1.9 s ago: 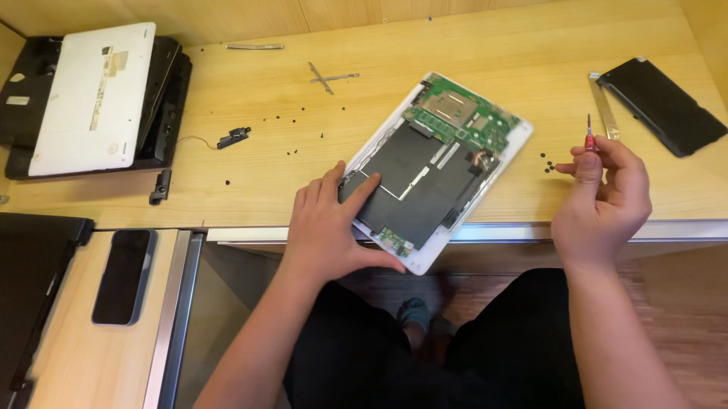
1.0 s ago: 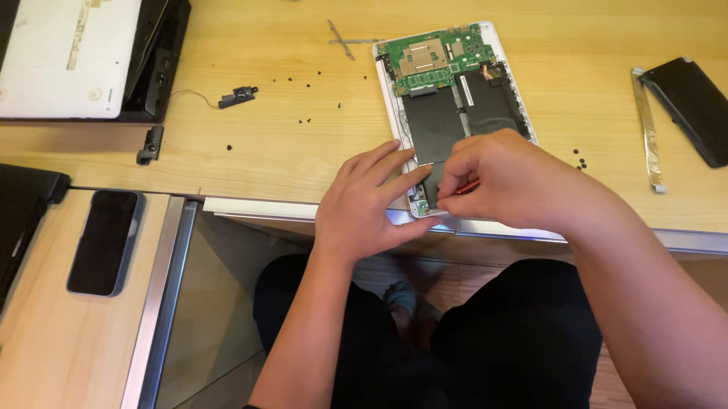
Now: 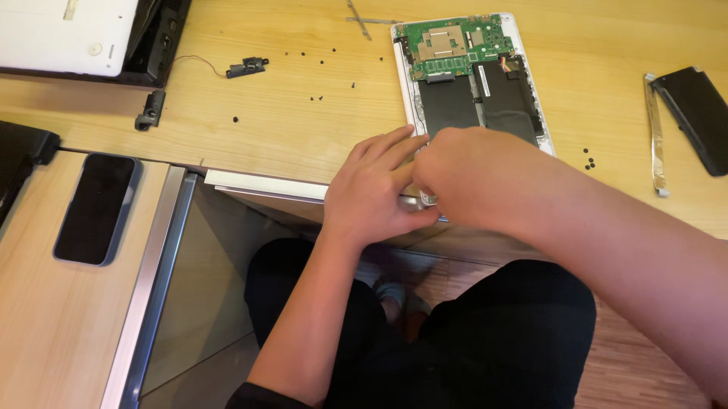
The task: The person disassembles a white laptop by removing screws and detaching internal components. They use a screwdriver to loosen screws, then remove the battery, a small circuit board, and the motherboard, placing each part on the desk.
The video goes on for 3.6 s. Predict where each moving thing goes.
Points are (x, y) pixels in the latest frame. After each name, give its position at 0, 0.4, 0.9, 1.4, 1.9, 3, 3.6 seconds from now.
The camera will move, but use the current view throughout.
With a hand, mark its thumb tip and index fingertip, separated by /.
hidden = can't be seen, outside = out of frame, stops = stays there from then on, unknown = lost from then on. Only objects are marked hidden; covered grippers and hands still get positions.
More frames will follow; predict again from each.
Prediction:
small red screwdriver: hidden hidden hidden hidden hidden (593, 117) (610, 114)
left hand: (443, 206)/(434, 161) (429, 202)/(433, 162) (443, 200)/(438, 164) (435, 202)/(431, 166) (440, 209)/(432, 170) (429, 175)/(425, 176) (420, 172)/(417, 174)
right hand: (445, 189)/(452, 196) (428, 179)/(452, 179) (446, 176)/(441, 161) (450, 171)/(456, 165) (462, 184)/(430, 181) (611, 107)/(622, 109) (628, 104)/(638, 111)

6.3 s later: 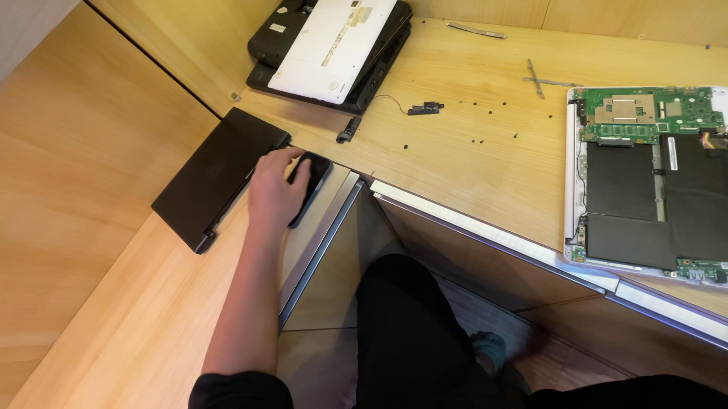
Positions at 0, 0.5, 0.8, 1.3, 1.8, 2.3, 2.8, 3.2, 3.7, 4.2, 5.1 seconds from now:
left hand: (305, 163)/(300, 152) (354, 141)/(341, 135) (425, 128)/(411, 104) (470, 117)/(449, 93) (481, 114)/(469, 88) (436, 111)/(416, 73) (472, 149)/(458, 104) (606, 272)/(606, 231) (591, 265)/(589, 250) (605, 267)/(590, 254) (615, 224)/(626, 198)

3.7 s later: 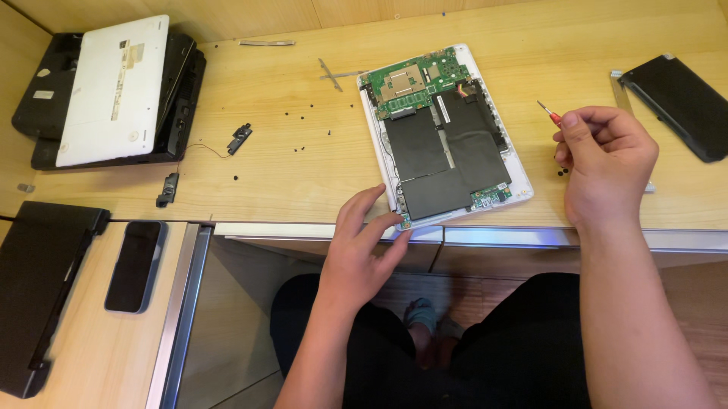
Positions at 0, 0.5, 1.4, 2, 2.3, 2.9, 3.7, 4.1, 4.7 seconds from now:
small red screwdriver: (556, 118) (556, 121) (555, 121) (544, 142) (459, 178) (416, 171) hidden hidden hidden
left hand: (408, 232)/(400, 220) (417, 229)/(404, 222) (416, 188)/(415, 163) (415, 234)/(400, 180) (413, 231)/(384, 189) (409, 224)/(378, 190) stops
right hand: (566, 112)/(572, 117) (564, 116)/(569, 121) (565, 114)/(570, 118) (522, 140)/(535, 136) (435, 187)/(436, 182) (408, 180)/(415, 182) (394, 170)/(410, 182) (402, 170)/(411, 180) (401, 181)/(407, 187)

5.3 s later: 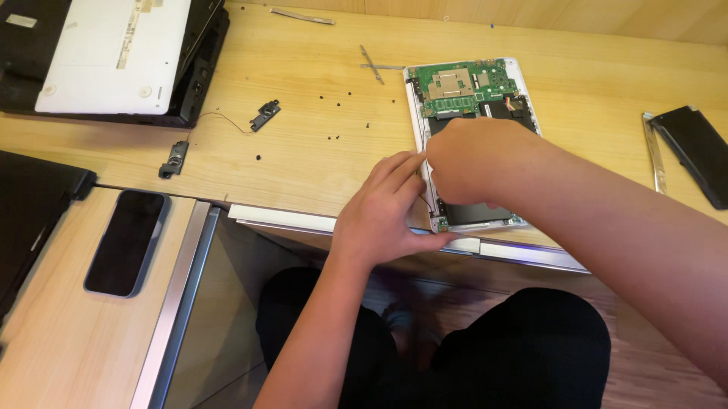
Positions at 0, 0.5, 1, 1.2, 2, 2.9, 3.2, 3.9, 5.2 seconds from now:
small red screwdriver: hidden hidden hidden hidden (590, 170) (617, 143) stops
left hand: (449, 230)/(423, 187) (451, 228)/(422, 195) (452, 229)/(421, 197) (452, 230)/(420, 198) (440, 189)/(438, 197) (435, 185)/(437, 169) (438, 189)/(436, 176) (436, 186)/(429, 181) (436, 189)/(425, 182)
right hand: (438, 174)/(447, 184) (452, 178)/(436, 170) (446, 181)/(451, 178) (462, 183)/(439, 172) (577, 161)/(578, 153) (612, 148)/(616, 142) (614, 146)/(617, 140) (614, 147)/(618, 141) (616, 153)/(620, 142)

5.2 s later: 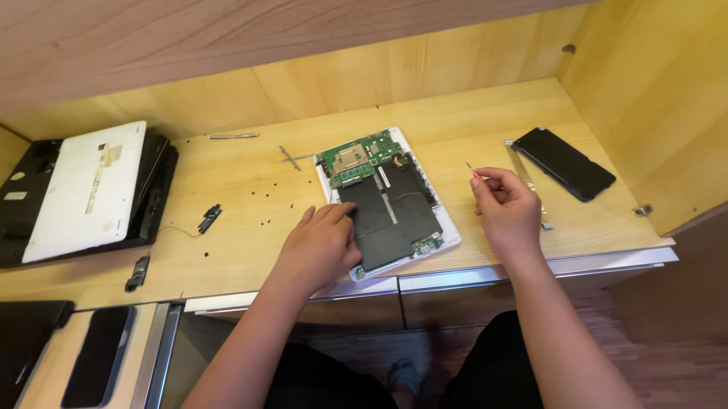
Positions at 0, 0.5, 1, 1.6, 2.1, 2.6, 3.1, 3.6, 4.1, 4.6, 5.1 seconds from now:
left hand: (354, 245)/(346, 240) (354, 243)/(345, 229) (353, 239)/(344, 230) (348, 242)/(344, 241) (353, 247)/(350, 227) (352, 245)/(346, 237) (274, 212)/(267, 215) (217, 206)/(206, 200) (366, 287)/(356, 238) (375, 271)/(357, 242) (377, 260)/(354, 234)

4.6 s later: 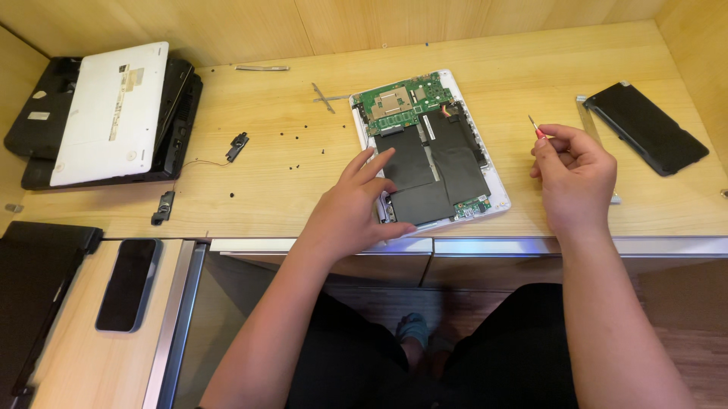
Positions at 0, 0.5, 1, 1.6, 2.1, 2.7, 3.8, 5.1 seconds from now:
small red screwdriver: (539, 133) (539, 132) (540, 132) (539, 131) (541, 134) (504, 155) (484, 197) (493, 197)
flat black laptop battery: (431, 168) (433, 161) (434, 167) (434, 161) (431, 167) (421, 164) (422, 156) (425, 163)
left hand: (411, 231)/(393, 198) (414, 219)/(392, 188) (418, 234)/(398, 190) (428, 218)/(411, 183) (425, 236)/(410, 189) (430, 235)/(403, 180) (411, 209)/(388, 179) (411, 217)/(393, 181)
right hand: (541, 140)/(539, 131) (540, 140)/(538, 130) (541, 140)/(539, 129) (543, 142)/(539, 128) (543, 143)/(540, 129) (509, 164)/(500, 150) (465, 220)/(466, 225) (475, 213)/(474, 217)

